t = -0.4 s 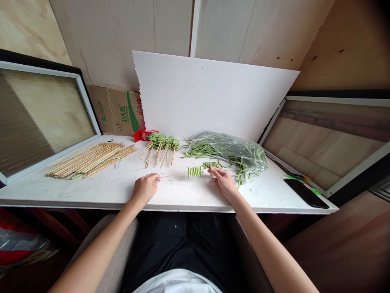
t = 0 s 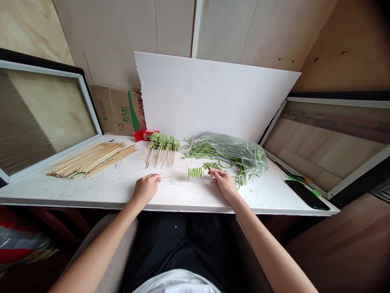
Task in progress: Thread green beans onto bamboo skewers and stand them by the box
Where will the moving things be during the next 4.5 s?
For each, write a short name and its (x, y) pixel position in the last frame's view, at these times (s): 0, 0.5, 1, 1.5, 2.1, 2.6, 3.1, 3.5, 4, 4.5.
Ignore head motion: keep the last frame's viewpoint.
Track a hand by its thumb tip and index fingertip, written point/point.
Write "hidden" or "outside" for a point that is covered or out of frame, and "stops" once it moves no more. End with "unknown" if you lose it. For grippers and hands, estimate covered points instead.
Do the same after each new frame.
short green bean piece: (209, 172) (210, 170) (210, 172) (205, 168) (200, 164) (203, 167) (204, 172) stops
right hand: (212, 169)/(208, 172) (213, 168)/(210, 169) (211, 168)/(209, 170) (207, 167)/(204, 170) (200, 172)/(199, 172) (211, 170)/(209, 174) stops

